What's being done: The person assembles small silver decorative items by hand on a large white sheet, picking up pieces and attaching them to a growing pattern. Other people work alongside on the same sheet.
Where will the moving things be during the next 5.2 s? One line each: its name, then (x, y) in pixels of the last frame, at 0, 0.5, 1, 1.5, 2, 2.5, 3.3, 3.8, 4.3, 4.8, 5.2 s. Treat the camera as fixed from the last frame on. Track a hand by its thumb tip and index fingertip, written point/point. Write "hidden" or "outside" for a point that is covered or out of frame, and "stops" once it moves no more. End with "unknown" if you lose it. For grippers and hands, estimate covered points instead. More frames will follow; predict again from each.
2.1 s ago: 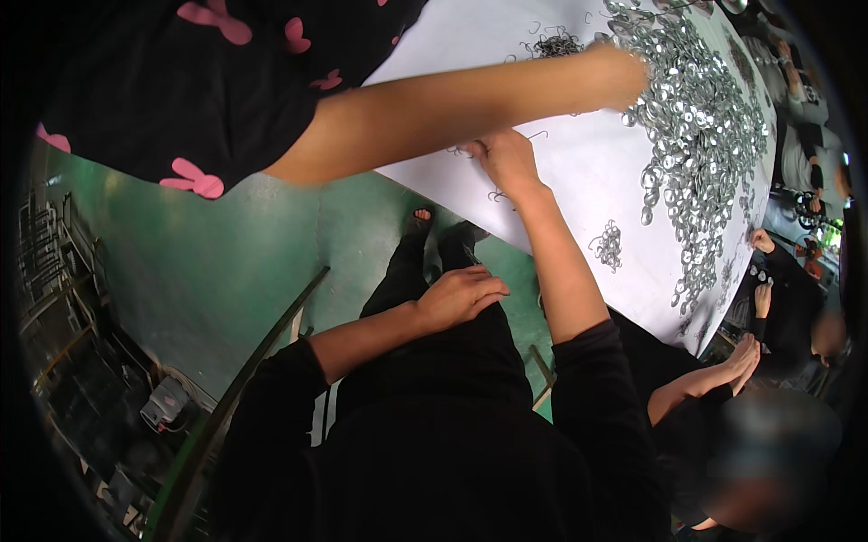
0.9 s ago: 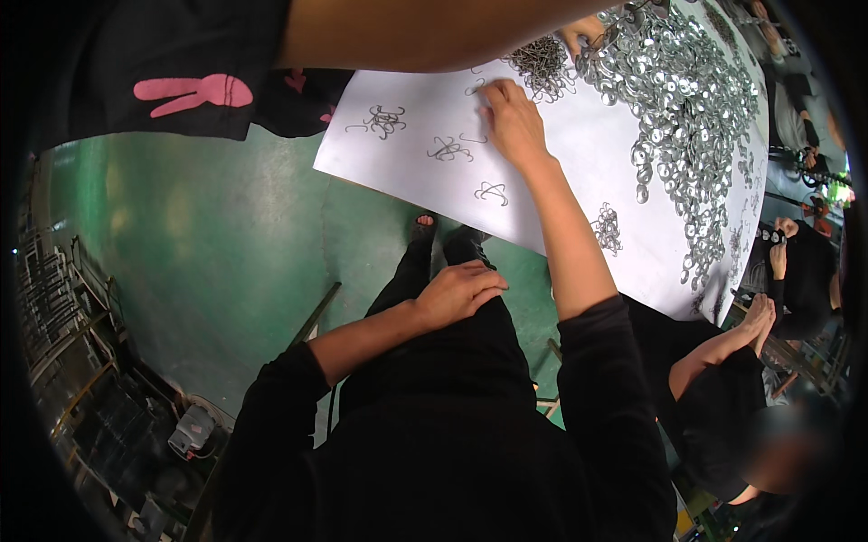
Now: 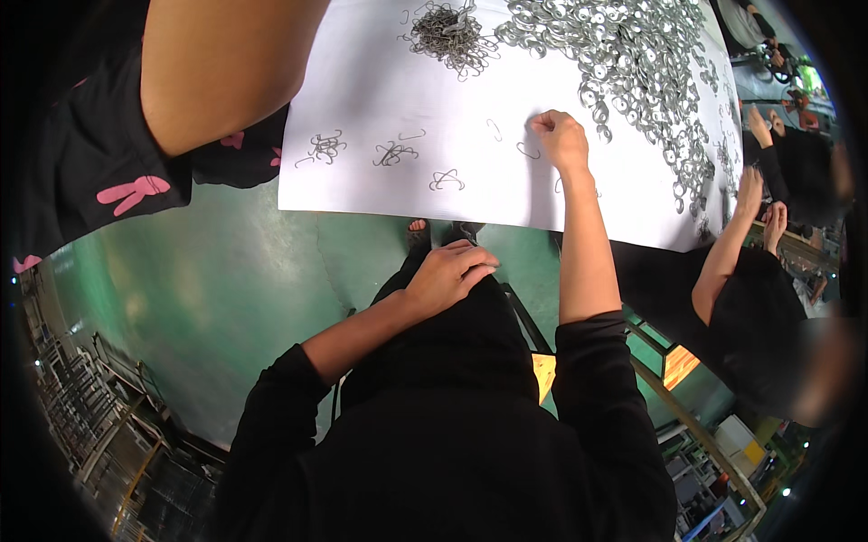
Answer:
chain of silver discs and hooks: (469, 238) (500, 251) (502, 248) (522, 258) (541, 264) (578, 272) (587, 271) (572, 268) (554, 263) (533, 270) (519, 259)
small wire hook: (494, 130) (518, 151) (540, 160) (533, 255) (542, 262) (583, 269) hidden hidden hidden hidden hidden
silver oval disc: hidden hidden hidden hidden hidden hidden (598, 141) (578, 260) (560, 257) hidden hidden
left hand: (491, 269)/(492, 263) (495, 258)/(498, 248) (499, 254)/(504, 243) (509, 253)/(514, 243) (534, 264)/(538, 252) (567, 273)/(576, 266) (598, 147)/(592, 135) (570, 256)/(570, 254) (548, 259)/(551, 255) (527, 277)/(528, 269) (524, 276)/(524, 267)
right hand: (534, 129)/(536, 128) (518, 156)/(523, 155) (536, 164)/(538, 164) (535, 260)/(535, 259) (549, 266)/(548, 267) (582, 272)/(584, 274) (586, 287)/(592, 287) (570, 274)/(577, 274) (551, 273)/(557, 275) (572, 163)/(574, 161) (514, 50)/(506, 33)

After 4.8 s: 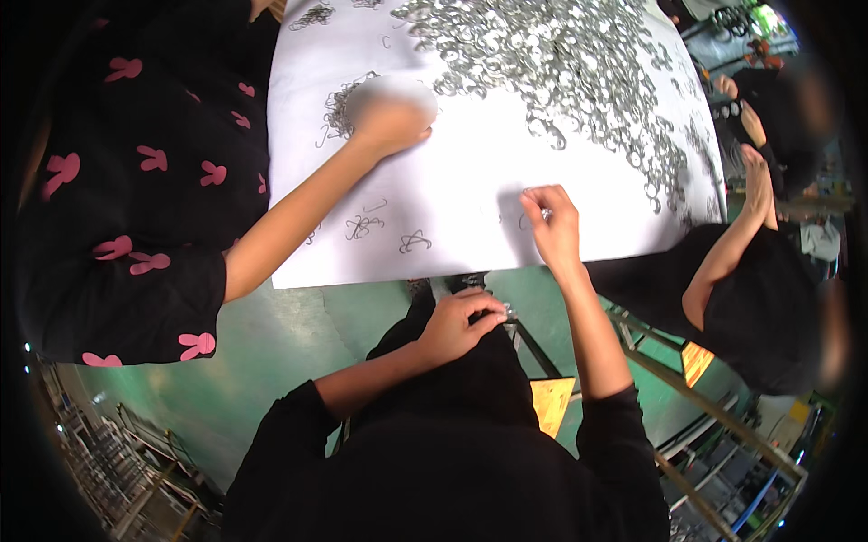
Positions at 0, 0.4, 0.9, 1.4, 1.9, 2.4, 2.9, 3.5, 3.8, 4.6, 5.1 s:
chain of silver discs and hooks: (505, 310) (488, 303) (492, 291) (488, 291) (491, 306) (481, 309) (487, 320) (483, 316) (491, 313) (502, 313) (517, 318)
small wire hook: hidden hidden hidden (473, 210) (473, 210) (473, 210) (473, 210) (467, 211) (495, 217) (538, 290) (534, 320)
small wire hook: hidden hidden hidden (467, 164) (464, 158) (431, 177) (331, 219) (331, 219) (331, 219) hidden hidden
left hand: (499, 318)/(499, 310) (496, 318)/(495, 310) (502, 314)/(501, 306) (507, 317)/(506, 309) (503, 328)/(502, 320) (497, 334)/(495, 327) (486, 328)/(484, 322) (485, 327)/(483, 320) (487, 319)/(488, 314) (496, 315)/(499, 310) (504, 314)/(508, 308)
right hand: (524, 200)/(527, 197) (456, 97)/(445, 82) (454, 106)/(434, 99) (481, 130)/(471, 128) (474, 161)/(477, 159) (440, 182)/(442, 178) (400, 202)/(401, 199) (474, 212)/(479, 209) (496, 215)/(500, 213) (540, 277)/(535, 282) (535, 314)/(536, 315)

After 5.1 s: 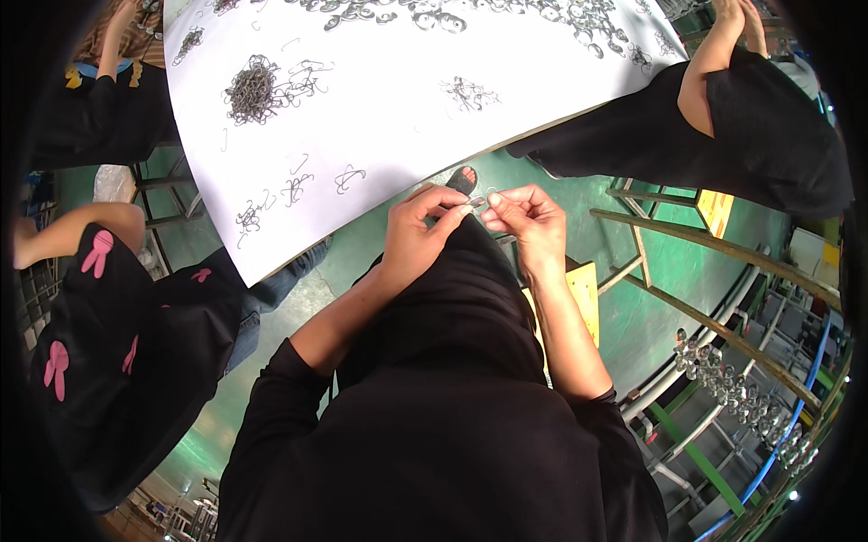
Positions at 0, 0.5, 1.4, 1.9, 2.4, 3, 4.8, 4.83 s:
chain of silver discs and hooks: (479, 207) (500, 187) (530, 161) (505, 183) (470, 191) (433, 197) (507, 166) (508, 166)
small wire hook: (490, 198) (516, 171) hidden hidden hidden hidden hidden hidden
silver oval disc: hidden hidden (464, 51) (508, 165) (477, 187) hidden hidden hidden
small wire hook: hidden hidden hidden hidden hidden (325, 64) (534, 155) (531, 154)
left hand: (463, 209)/(464, 200) (482, 194)/(483, 184) (468, 58)/(463, 55) (496, 170)/(498, 160) (469, 201)/(470, 189) (463, 208)/(463, 195) (495, 178)/(499, 164) (497, 178)/(499, 164)
right hand: (496, 194)/(500, 197) (519, 178)/(537, 179) (540, 177)/(559, 182) (514, 182)/(531, 190) (512, 154)/(517, 158) (329, 68)/(333, 62) (536, 158)/(534, 161) (535, 157)/(534, 160)

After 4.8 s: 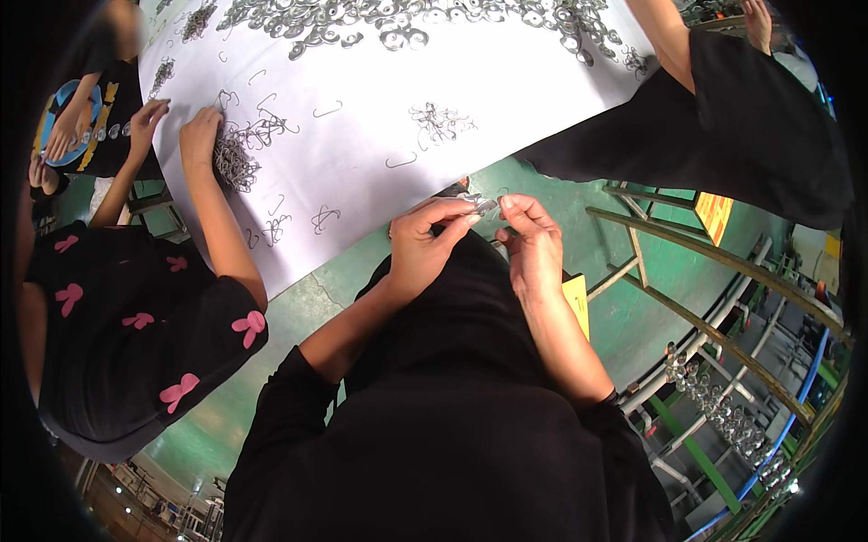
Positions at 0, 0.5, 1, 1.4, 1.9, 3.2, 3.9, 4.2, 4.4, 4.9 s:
chain of silver discs and hooks: (480, 206) (493, 210) (499, 196) (490, 197) (454, 224) (402, 239) (429, 249) (435, 241) (440, 230) (452, 210)
silver oval disc: hidden hidden (416, 38) (415, 50) (451, 217) hidden hidden hidden hidden hidden
small wire hook: hidden hidden hidden hidden hidden (275, 95) (445, 232) (445, 228) (450, 224) hidden
left hand: (468, 218)/(470, 204) (479, 220)/(480, 208) (420, 77)/(422, 66) (417, 66)/(414, 58) (448, 220)/(451, 217) (435, 254)/(433, 244) (424, 263)/(420, 251) (425, 253)/(424, 240) (428, 242)/(428, 229) (400, 49)/(383, 41)
right hand: (508, 197)/(506, 201) (517, 197)/(510, 195) (512, 215)/(518, 211) (503, 215)/(508, 208) (463, 233)/(468, 227) (283, 101)/(286, 94) (445, 240)/(448, 240) (445, 226)/(447, 230) (451, 221)/(454, 221) (467, 234)/(471, 229)

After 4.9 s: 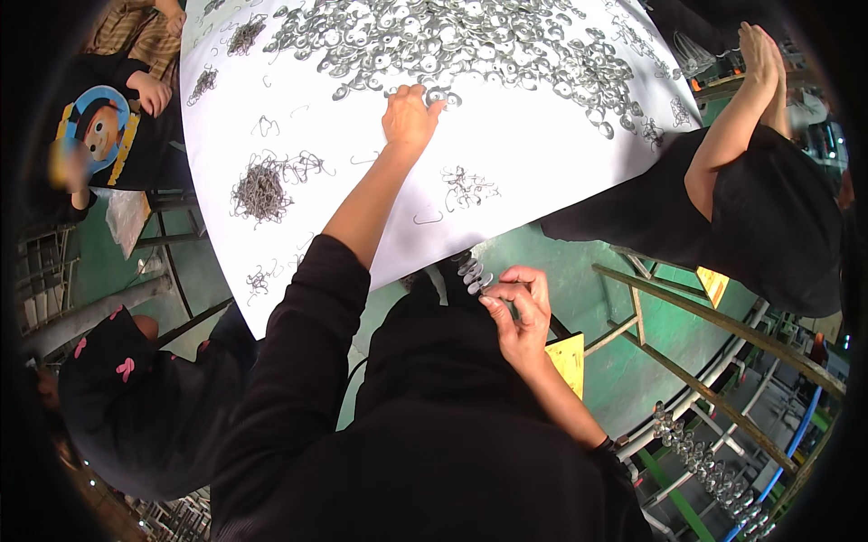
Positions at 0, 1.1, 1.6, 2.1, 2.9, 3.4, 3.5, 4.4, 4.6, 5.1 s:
chain of silver discs and hooks: (473, 274) (429, 307) (409, 323) (386, 306) (414, 316) (432, 313) (436, 314) (485, 285) (481, 281) (438, 301)
silver oval disc: (434, 98) (427, 305) (411, 325) hidden hidden hidden hidden hidden hidden hidden
small tangle of wire hooks: (304, 167) (304, 167) (304, 167) (362, 179) (365, 185) stops
small wire hook: hidden hidden hidden hidden (352, 193) (441, 309) (443, 306) hidden hidden hidden
silver oval disc: hidden hidden hidden hidden hidden hidden hidden (427, 99) (447, 191) (436, 300)
left hand: (437, 105)/(422, 95) (422, 315)/(434, 296) (408, 333)/(418, 315) (417, 331)/(419, 311) (422, 324)/(423, 302) (425, 322)/(426, 291) (431, 323)/(432, 291) (430, 104)/(424, 99) (447, 200)/(442, 199) (432, 312)/(438, 295)
right hand: (484, 297)/(489, 293) (436, 316)/(439, 314) (388, 254)/(391, 247) (353, 171)/(355, 167) (354, 202)/(362, 198) (442, 313)/(443, 313) (445, 311)/(446, 311) (490, 313)/(494, 309) (485, 296)/(489, 291) (449, 310)/(453, 305)

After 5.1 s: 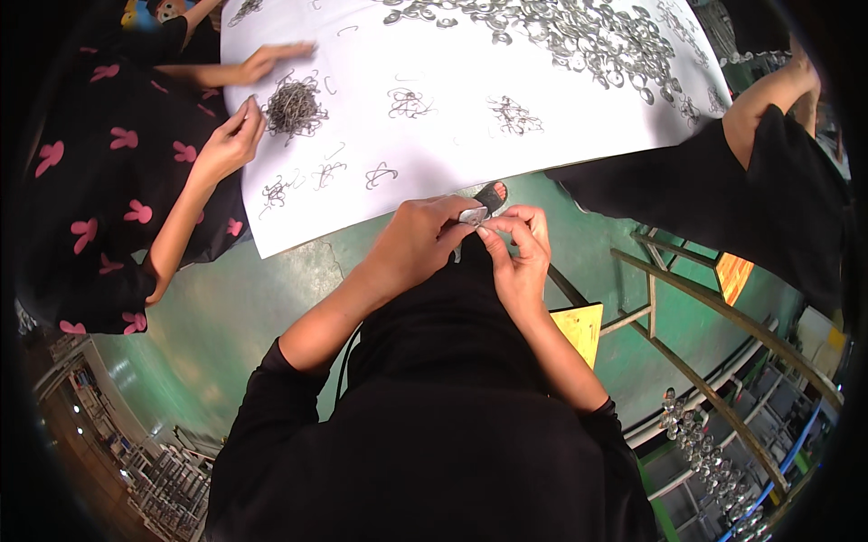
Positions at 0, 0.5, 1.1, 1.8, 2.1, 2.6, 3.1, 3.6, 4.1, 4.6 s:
chain of silver discs and hooks: (473, 217) (442, 234) (439, 230) (438, 223) (446, 212) (475, 191) (495, 191) (480, 204) (466, 198) (455, 204)
silver oval disc: (472, 214) (446, 236) (441, 231) (438, 223) (446, 211) hidden hidden hidden hidden hidden
small wire hook: hidden hidden (429, 100) (411, 108) (468, 150) (489, 194) hidden hidden hidden hidden
silver oval disc: hidden hidden hidden hidden hidden hidden (505, 32) (488, 67) (469, 186) (457, 203)
left hand: (466, 227)/(475, 210) (437, 247)/(444, 228) (437, 243)/(434, 219) (430, 232)/(434, 213) (437, 222)/(442, 200) (459, 182)/(465, 164) (492, 46)/(502, 38) (482, 70)/(480, 63) (454, 187)/(456, 182) (446, 215)/(450, 201)
right hand: (483, 230)/(489, 225) (443, 114)/(446, 112) (433, 99)/(434, 99) (421, 117)/(420, 114) (468, 169)/(469, 170) (486, 200)/(493, 196) (502, 216)/(506, 208) (490, 217)/(495, 211) (471, 206)/(478, 201) (485, 196)/(490, 192)

